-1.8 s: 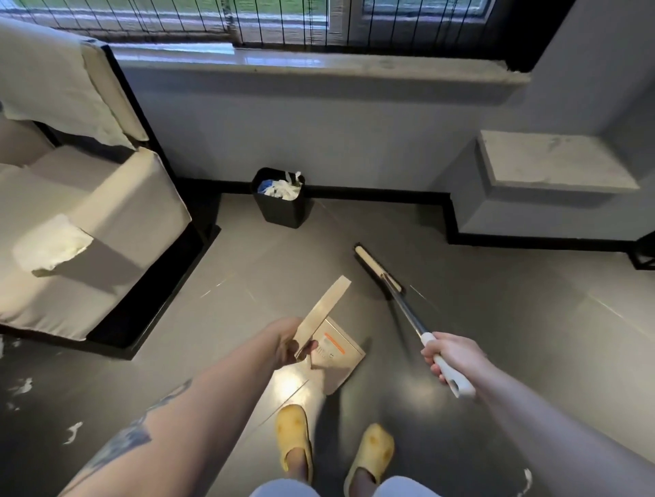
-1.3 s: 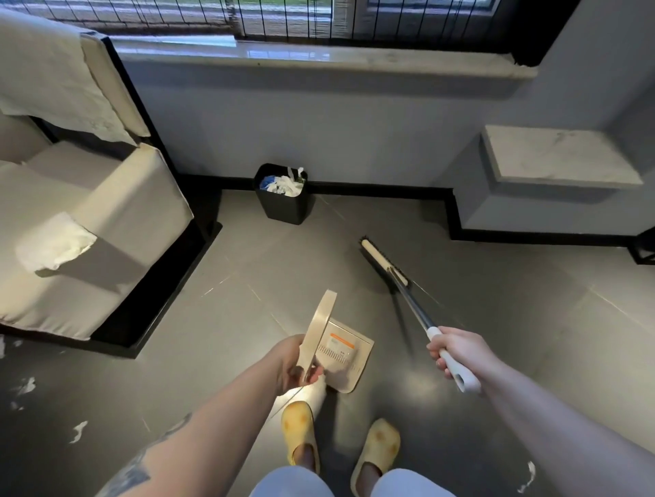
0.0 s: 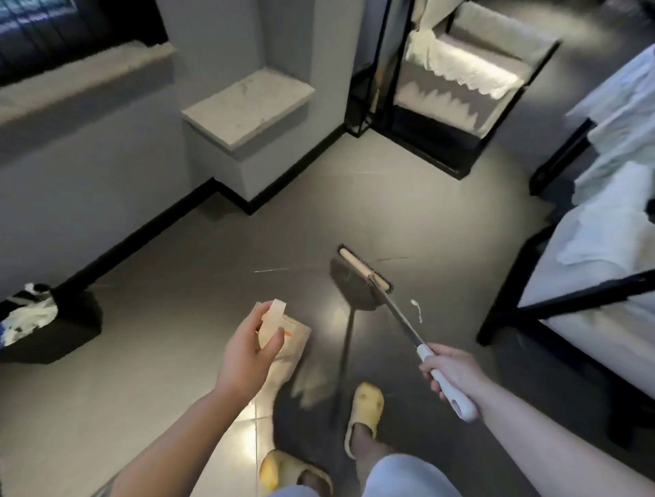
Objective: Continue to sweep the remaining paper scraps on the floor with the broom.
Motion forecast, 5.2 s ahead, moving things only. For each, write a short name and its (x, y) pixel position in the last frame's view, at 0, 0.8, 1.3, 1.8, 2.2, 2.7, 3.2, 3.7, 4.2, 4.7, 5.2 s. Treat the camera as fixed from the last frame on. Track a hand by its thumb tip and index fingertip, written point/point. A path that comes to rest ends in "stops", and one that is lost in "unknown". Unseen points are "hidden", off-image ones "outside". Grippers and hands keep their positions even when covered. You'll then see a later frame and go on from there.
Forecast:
long-handled broom: (397, 313) (497, 302) (470, 310) (427, 324) (463, 398) (404, 317) (389, 295) (388, 302) (382, 305) (391, 298) (450, 263)
beige long-handled dustpan: (285, 343) (407, 291) (385, 268) (358, 261) (360, 268) (354, 269) (349, 264) (345, 261) (343, 266) (344, 261) (397, 234)
thin white paper strip: (417, 309) (417, 309) (438, 262) (420, 267) (407, 271) (400, 270) hidden hidden hidden hidden hidden
left hand: (281, 330)/(278, 306) (368, 260)/(373, 241) (361, 231)/(373, 217) (343, 216)/(360, 207) (355, 214)/(371, 204) (354, 221)/(365, 210) (357, 221)/(369, 212) (353, 235)/(357, 230) (363, 245)/(360, 244) (367, 233)/(364, 232) (384, 201)/(381, 200)
right hand: (425, 371)/(416, 349) (513, 340)/(505, 338) (499, 370)/(494, 353) (426, 385)/(433, 370) (434, 437)/(445, 429) (385, 358)/(391, 346) (392, 354)/(398, 340) (401, 353)/(401, 345) (385, 350)/(386, 342) (375, 338)/(384, 330) (450, 307)/(454, 297)

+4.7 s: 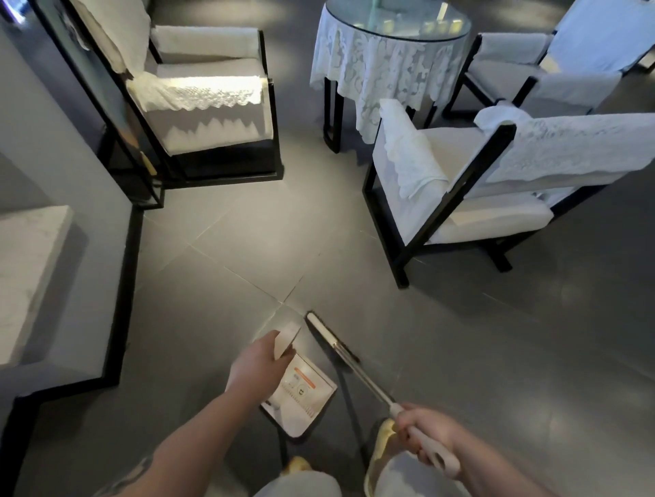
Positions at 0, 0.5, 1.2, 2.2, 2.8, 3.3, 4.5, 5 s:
long-handled broom: (366, 379) (377, 299) (401, 222) (490, 282) outside outside outside outside
beige long-handled dustpan: (298, 395) (317, 319) (337, 191) (472, 231) outside outside outside outside
left hand: (292, 345)/(285, 342) (276, 299)/(274, 301) (311, 169)/(311, 190) (475, 209)/(454, 216) outside/(646, 280) outside outside outside
right hand: (394, 435)/(390, 417) (417, 344)/(406, 325) (425, 241)/(425, 238) (450, 306)/(460, 298) outside outside outside outside

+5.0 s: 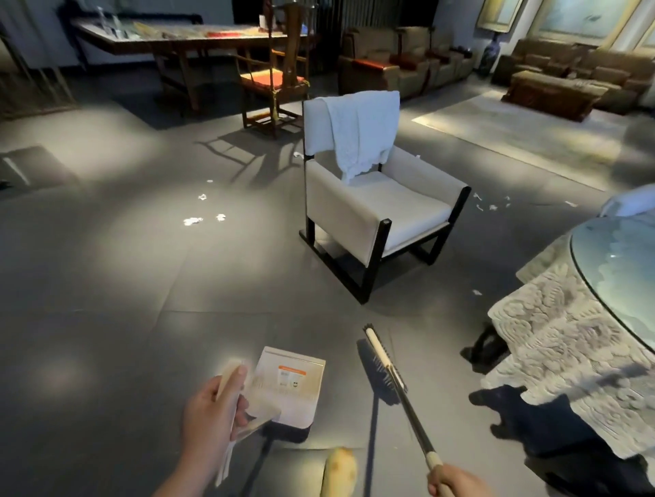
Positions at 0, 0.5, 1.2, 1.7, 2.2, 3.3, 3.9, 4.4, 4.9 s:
long-handled broom: (409, 410) (304, 265) (180, 187) (181, 158) (153, 130) (214, 116) (189, 99) (205, 95) (218, 90)
beige long-handled dustpan: (287, 387) (197, 268) (100, 191) (115, 162) (117, 136) (171, 99) (156, 92) (156, 89) (190, 87)
large white paper scrap: (192, 220) (192, 220) (192, 220) (192, 220) (192, 220) (209, 110) (203, 97) (200, 96) (210, 91)
crumpled white paper scrap: (221, 217) (221, 217) (221, 217) (221, 217) (221, 217) (210, 112) (206, 96) hidden hidden
tiny white paper scrap: (210, 181) (210, 181) (210, 181) (210, 181) (210, 181) (210, 181) (210, 181) (209, 143) (207, 89)
left hand: (240, 369)/(240, 401) (149, 256)/(157, 283) (71, 183)/(79, 198) (81, 153)/(89, 163) (84, 129)/(91, 137) (140, 92)/(146, 99) (136, 86)/(142, 93) (145, 86)/(147, 91) (165, 78)/(166, 86)
right hand: (425, 480)/outside (314, 299)/(316, 300) (192, 206)/(188, 206) (193, 171)/(191, 170) (168, 131)/(168, 134) (226, 119)/(224, 120) (202, 101)/(202, 99) (210, 92)/(216, 99) (225, 93)/(224, 90)

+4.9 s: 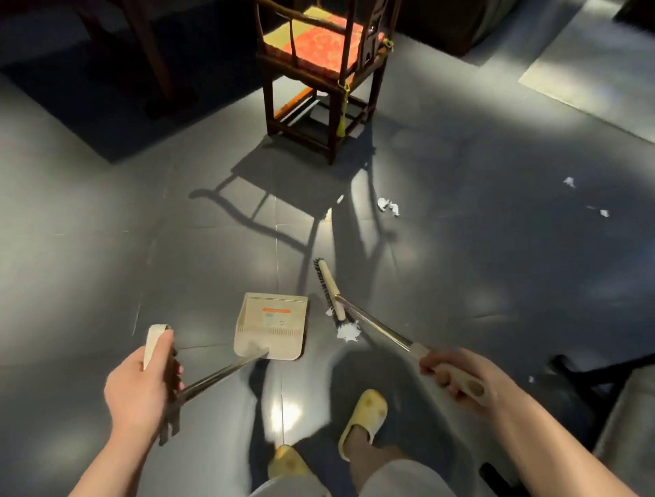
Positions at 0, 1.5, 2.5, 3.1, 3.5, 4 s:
long-handled broom: (377, 324) (329, 296) (331, 258) (427, 176) (451, 137) (442, 112)
beige long-handled dustpan: (271, 327) (278, 255) (261, 245) (346, 153) (384, 115) (396, 86)
large white paper scrap: (348, 332) (316, 268) (265, 243) (349, 150) (389, 114) (399, 84)
left hand: (171, 330)/(180, 365) (288, 215)/(262, 217) (257, 197)/(238, 214) (320, 107)/(307, 126) (368, 71)/(354, 89) (382, 66)/(373, 73)
right hand: (423, 361)/(427, 365) (320, 346)/(320, 341) (339, 309)/(338, 303) (424, 210)/(424, 204) (450, 160)/(448, 163) (438, 129)/(436, 129)

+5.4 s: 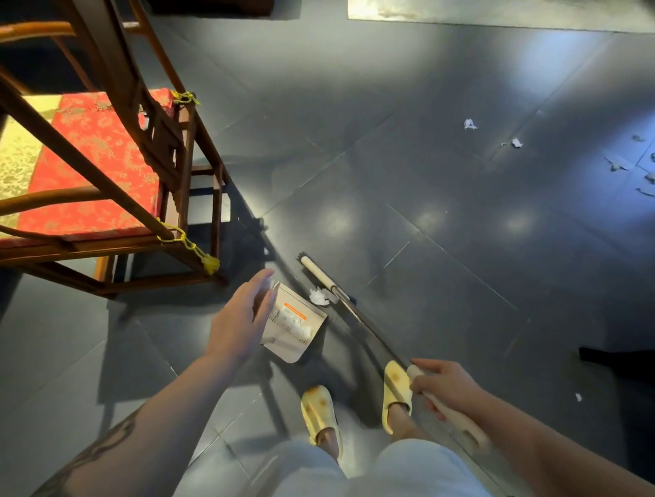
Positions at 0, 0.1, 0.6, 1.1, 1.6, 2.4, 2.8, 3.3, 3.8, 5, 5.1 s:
long-handled broom: (370, 328) (374, 318) (340, 336) (326, 334) (362, 324) (641, 394) outside outside (639, 257) (587, 56) (591, 46)
beige long-handled dustpan: (292, 324) (288, 324) (280, 324) (274, 329) (280, 329) (518, 272) outside outside (592, 157) outside outside
crumpled white tissue wad: (320, 297) (317, 292) (288, 324) hidden hidden hidden hidden hidden hidden hidden hidden
left hand: (275, 290)/(270, 267) (271, 288)/(266, 266) (265, 283)/(262, 261) (258, 281)/(256, 260) (268, 281)/(261, 265) (498, 218)/(473, 228) (635, 216)/(591, 225) (624, 203)/(601, 216) (569, 105)/(551, 118) outside outside
right hand: (416, 390)/(411, 362) (419, 384)/(414, 355) (391, 389)/(381, 360) (359, 380)/(355, 353) (415, 395)/(406, 368) (630, 474)/(632, 456) outside outside (626, 277)/(622, 279) (584, 68)/(586, 67) (595, 60)/(598, 58)

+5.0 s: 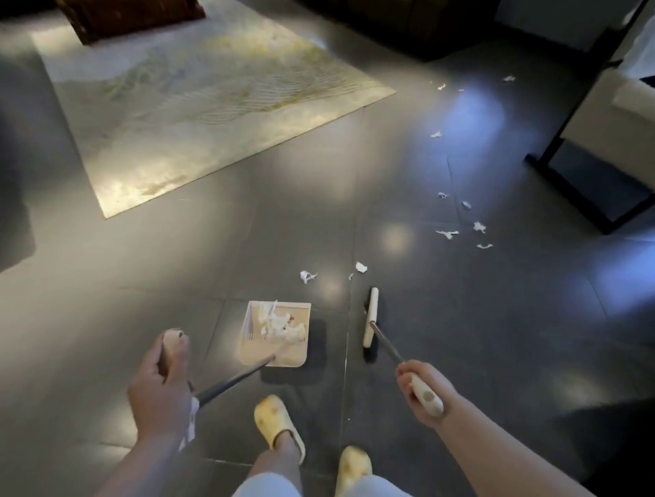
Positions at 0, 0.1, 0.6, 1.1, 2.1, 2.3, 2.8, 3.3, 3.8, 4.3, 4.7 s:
long-handled broom: (389, 346) (383, 325) (324, 252) (295, 233) (395, 207) (418, 198) (367, 171) (307, 135) (288, 113) (345, 98) (335, 87)
beige long-handled dustpan: (273, 335) (265, 317) (211, 243) (205, 232) (309, 179) (318, 171) (300, 154) (245, 130) (239, 99) (272, 72) (292, 61)
twisted white paper scrap: (307, 276) (307, 276) (307, 276) (294, 248) (418, 217) (418, 217) (418, 217) hidden hidden hidden hidden
left hand: (183, 340)/(187, 349) (175, 314)/(181, 326) (158, 225)/(164, 241) (145, 229)/(144, 234) (250, 166)/(254, 183) (260, 158)/(266, 175) (246, 141)/(248, 155) (214, 121)/(214, 128) (205, 91)/(209, 100) (242, 59)/(244, 67) (262, 44)/(263, 54)
right hand: (398, 372)/(399, 371) (403, 352)/(405, 352) (343, 280)/(342, 280) (317, 241)/(317, 242) (424, 216)/(422, 221) (436, 215)/(434, 218) (395, 188)/(394, 188) (328, 143)/(326, 147) (303, 112)/(303, 116) (355, 104)/(354, 103) (350, 90)/(349, 94)

